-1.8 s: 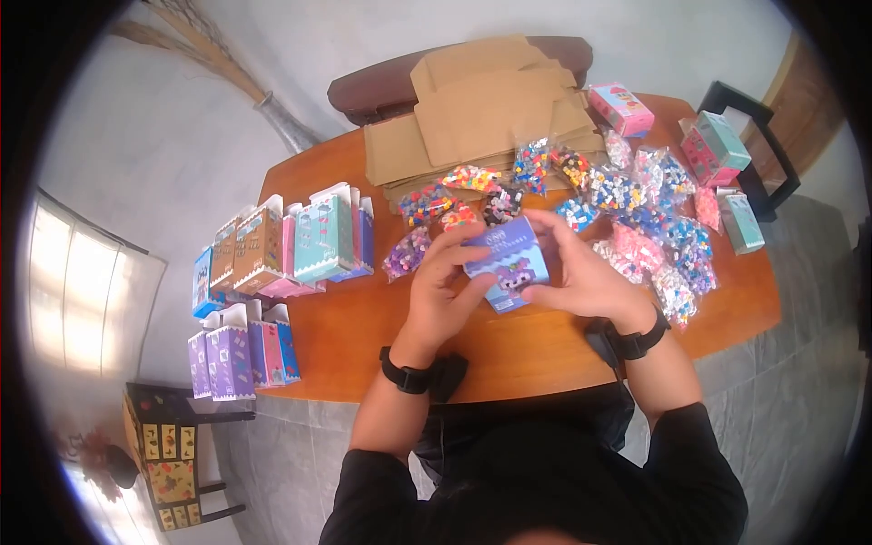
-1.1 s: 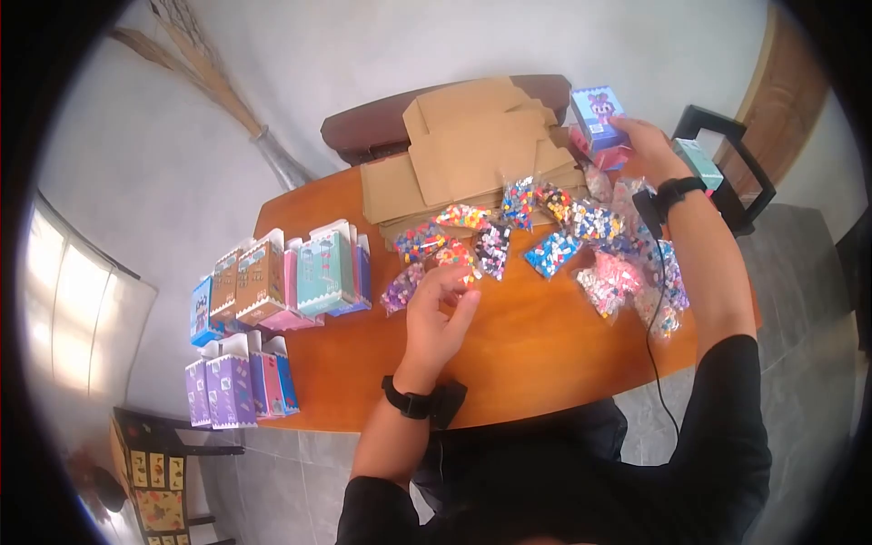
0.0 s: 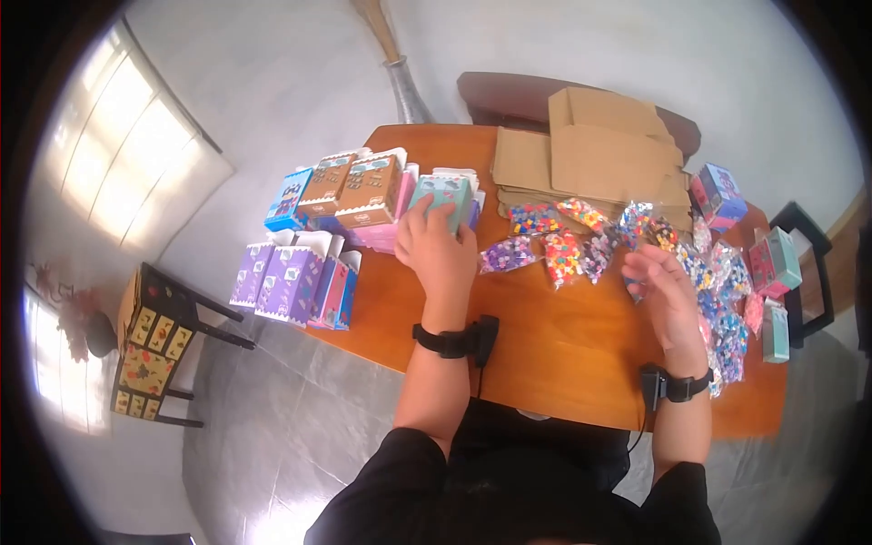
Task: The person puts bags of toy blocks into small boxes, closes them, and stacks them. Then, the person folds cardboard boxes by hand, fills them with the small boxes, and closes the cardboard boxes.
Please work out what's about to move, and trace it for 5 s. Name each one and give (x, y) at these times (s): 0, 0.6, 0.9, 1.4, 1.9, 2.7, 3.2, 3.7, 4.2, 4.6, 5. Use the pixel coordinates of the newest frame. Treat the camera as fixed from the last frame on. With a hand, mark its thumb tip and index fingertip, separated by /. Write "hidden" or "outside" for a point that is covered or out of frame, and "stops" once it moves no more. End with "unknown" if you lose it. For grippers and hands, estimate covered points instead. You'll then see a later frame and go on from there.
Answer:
teal toy box: (441, 199) (617, 278) (609, 287) (598, 297) (596, 290) (595, 297) (602, 296) (604, 304) (602, 302) (597, 295) (641, 261)
bag of bright blue blocks: (636, 283) (636, 283) (636, 283) (636, 283) (636, 278) (609, 281) (593, 292) hidden hidden hidden hidden
left hand: (462, 230)/(452, 207) (591, 304)/(581, 262) (588, 303)/(572, 280) (582, 319)/(593, 283) (576, 310)/(572, 266) (581, 315)/(578, 268) (585, 310)/(580, 242) (581, 308)/(602, 281) (587, 307)/(603, 287) (581, 295)/(580, 266) (579, 289)/(565, 241)
right hand: (655, 263)/(645, 246) (616, 288)/(638, 244) (612, 298)/(621, 259) (613, 298)/(619, 267) (644, 283)/(660, 268) (625, 284)/(627, 260) (616, 296)/(621, 261) (621, 312)/(623, 299) (622, 308)/(623, 303) (611, 324)/(625, 273) (657, 279)/(656, 254)

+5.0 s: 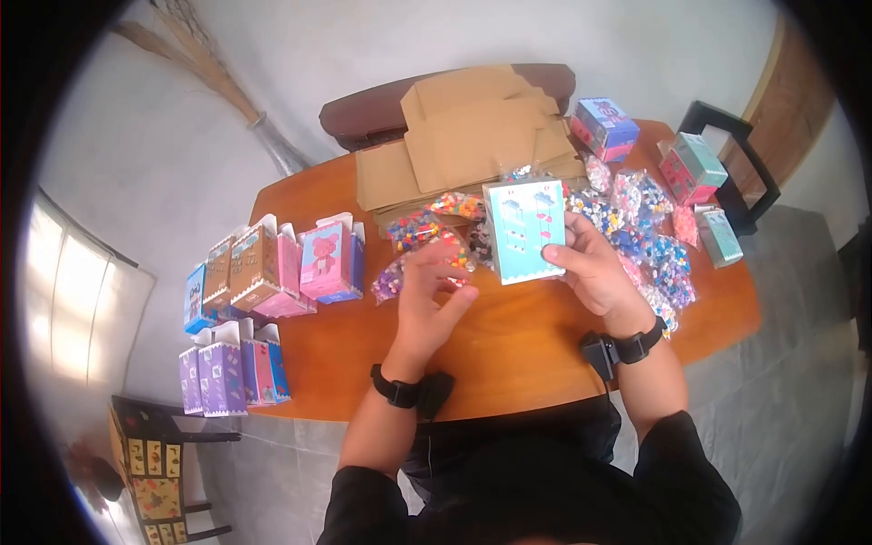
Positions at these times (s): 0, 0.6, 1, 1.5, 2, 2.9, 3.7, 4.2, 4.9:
teal toy box: (527, 232) (613, 89) (610, 108) stops
pink bear toy box: (326, 259) (326, 259) (326, 259) (321, 253) (338, 245) (482, 284) (498, 288) (500, 296) (505, 296)
bag of black, white and pink blocks: (481, 243) (481, 243) (481, 243) (481, 243) (481, 243) (481, 243) (514, 223) (488, 285) (511, 281)
left hand: (468, 288)/(436, 246) (480, 294)/(468, 277) (475, 292)/(465, 277) (378, 259)/(355, 246) (350, 273)/(336, 255) (475, 311)/(474, 267) (481, 317)/(460, 277) (487, 316)/(464, 273) (491, 322)/(470, 276)
right hand: (544, 247)/(540, 218) (638, 86)/(629, 91) (634, 111)/(642, 114) (560, 216)/(543, 213) (527, 241)/(513, 238) (518, 231)/(508, 207) (536, 229)/(538, 217) (515, 292)/(500, 259) (533, 288)/(519, 256)

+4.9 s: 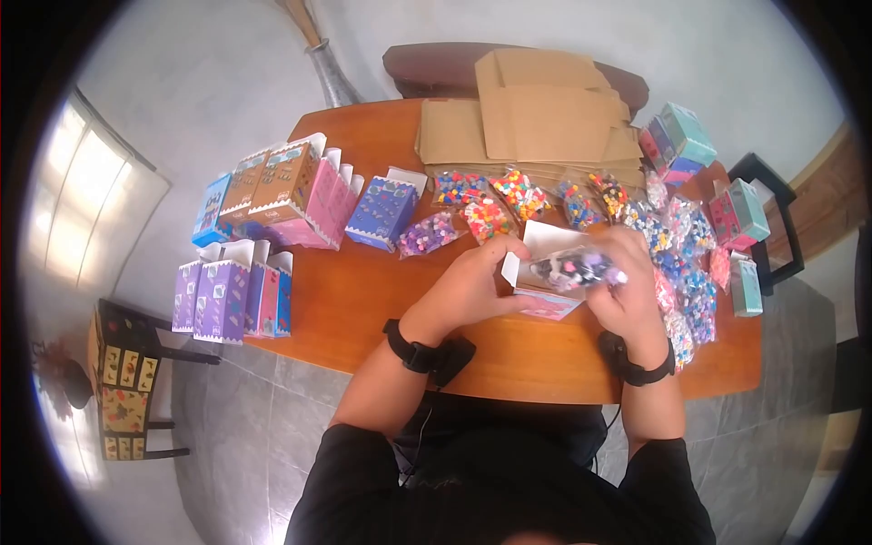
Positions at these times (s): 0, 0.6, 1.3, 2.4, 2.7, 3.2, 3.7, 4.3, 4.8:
pink bear toy box: (549, 282) (549, 275) (551, 282) (543, 247) (548, 236) (729, 115) (695, 123) stops
bag of black, white and pink blocks: (575, 270) (543, 278) hidden hidden hidden hidden hidden hidden hidden
dark blue toy box: (383, 211) (383, 211) (383, 211) (383, 211) (383, 211) (383, 211) (383, 211) (396, 196) (394, 199)
left hand: (534, 305)/(526, 253) (531, 277)/(531, 222) (529, 287)/(543, 268) (519, 255)/(501, 200) (512, 247)/(497, 199) (508, 242)/(501, 211) (510, 239)/(501, 215) (420, 209)/(394, 187) (399, 226)/(379, 199)
right hand: (590, 283)/(586, 247) (567, 279)/(572, 228) (574, 290)/(574, 278) (567, 277)/(563, 232) (584, 260)/(572, 226) (749, 133)/(737, 129) (717, 132)/(709, 135) (735, 171)/(734, 163) (621, 239)/(605, 226)

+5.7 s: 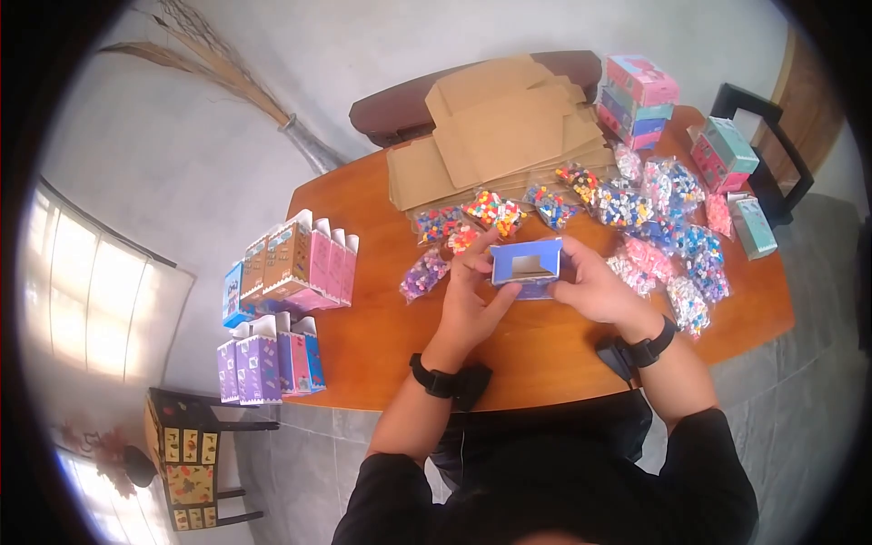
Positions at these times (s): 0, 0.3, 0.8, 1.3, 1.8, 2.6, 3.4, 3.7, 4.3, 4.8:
dark blue toy box: (526, 268) (533, 278) (527, 277) (525, 271) (525, 279) (524, 273) (523, 283) (524, 283) (531, 239) (729, 106)
bag of blue and multicolored blocks: (550, 206) (550, 206) (550, 206) (544, 198) (526, 221) (524, 272) hidden hidden hidden hidden
left hand: (516, 288)/(492, 254) (524, 308)/(527, 277) (516, 298)/(489, 264) (514, 296)/(493, 243) (515, 299)/(494, 242) (501, 278)/(500, 245) (505, 293)/(506, 277) (511, 298)/(508, 286) (472, 271)/(450, 235) (485, 270)/(478, 249)
right hand: (546, 288)/(533, 245) (536, 281)/(532, 248) (560, 258)/(536, 237) (547, 214)/(553, 192) (542, 233)/(533, 187) (546, 272)/(532, 232) (545, 285)/(543, 274) (547, 290)/(541, 271) (560, 265)/(556, 225) (757, 132)/(750, 129)

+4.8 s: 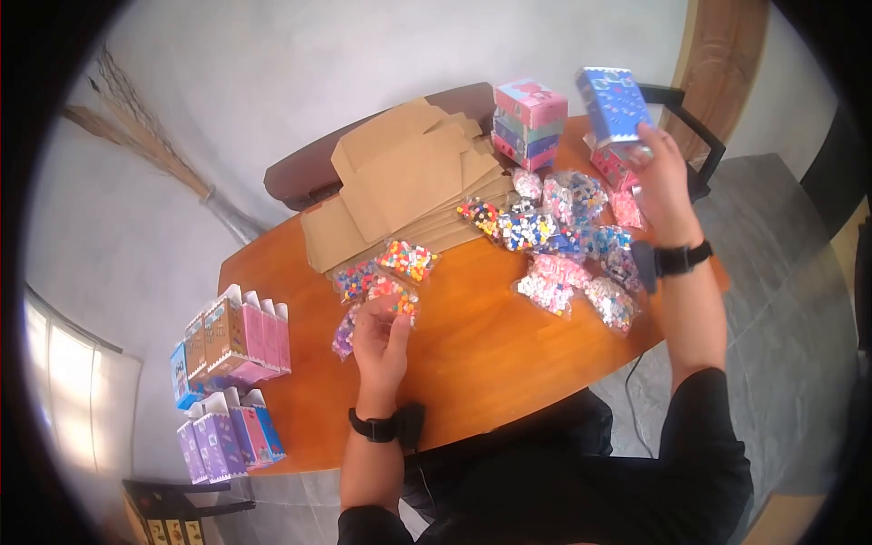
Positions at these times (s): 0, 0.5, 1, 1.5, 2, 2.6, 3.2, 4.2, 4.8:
dark blue toy box: (614, 106) (634, 131) stops
brown toy box: (225, 337) (225, 337) (225, 337) (225, 337) (225, 337) (228, 325) (227, 313) (447, 318) (445, 316)
left hand: (404, 316)/(393, 298) (410, 320)/(402, 303) (413, 318)/(402, 306) (374, 322)/(350, 307) (253, 335)/(220, 329) (238, 344)/(224, 341) (246, 346)/(221, 338) (453, 349)/(433, 312) (452, 344)/(414, 308)
right hand: (644, 123)/(639, 122) (654, 126)/(651, 139) (631, 123)/(637, 111) (459, 276)/(453, 270) (457, 279)/(450, 274) (455, 282)/(450, 276) (452, 289)/(444, 282) (452, 318)/(435, 291) (557, 182)/(573, 175)

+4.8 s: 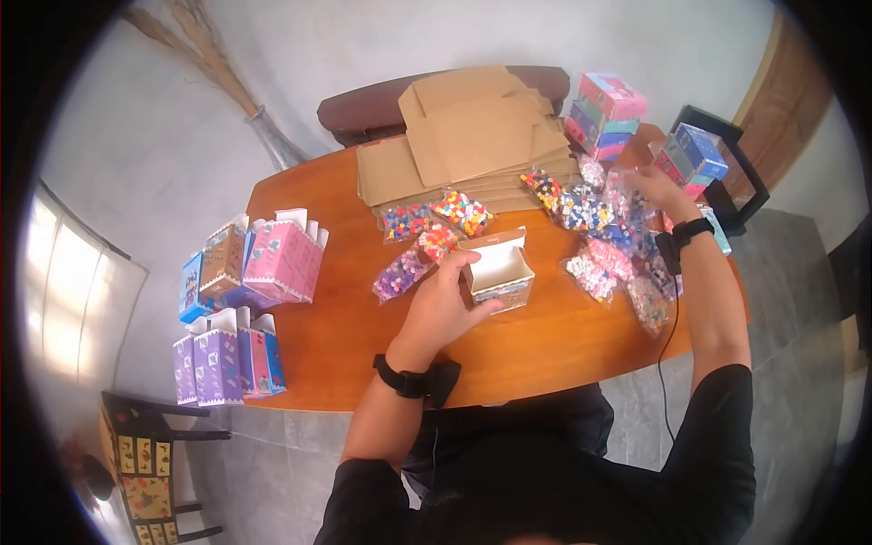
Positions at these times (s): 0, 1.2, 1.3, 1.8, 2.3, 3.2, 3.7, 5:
bag of white, blue and yellow blocks: (585, 211) (586, 206) (589, 188) (494, 242) (495, 271) (497, 273) (498, 286) hidden
bag of white and pale pink blocks: (620, 192) (491, 224) stops
left hand: (499, 304)/(472, 258) (500, 302)/(471, 252) (500, 300)/(469, 251) (498, 303)/(465, 250) (496, 306)/(481, 255) (492, 303)/(486, 268) (498, 305)/(495, 268) (491, 296)/(486, 283)
right hand: (622, 177)/(634, 175) (590, 195)/(593, 174) (597, 182)/(597, 153) (529, 237)/(525, 208) (526, 263)/(510, 248) (518, 270)/(508, 232) (519, 282)/(504, 245) (514, 288)/(514, 274)

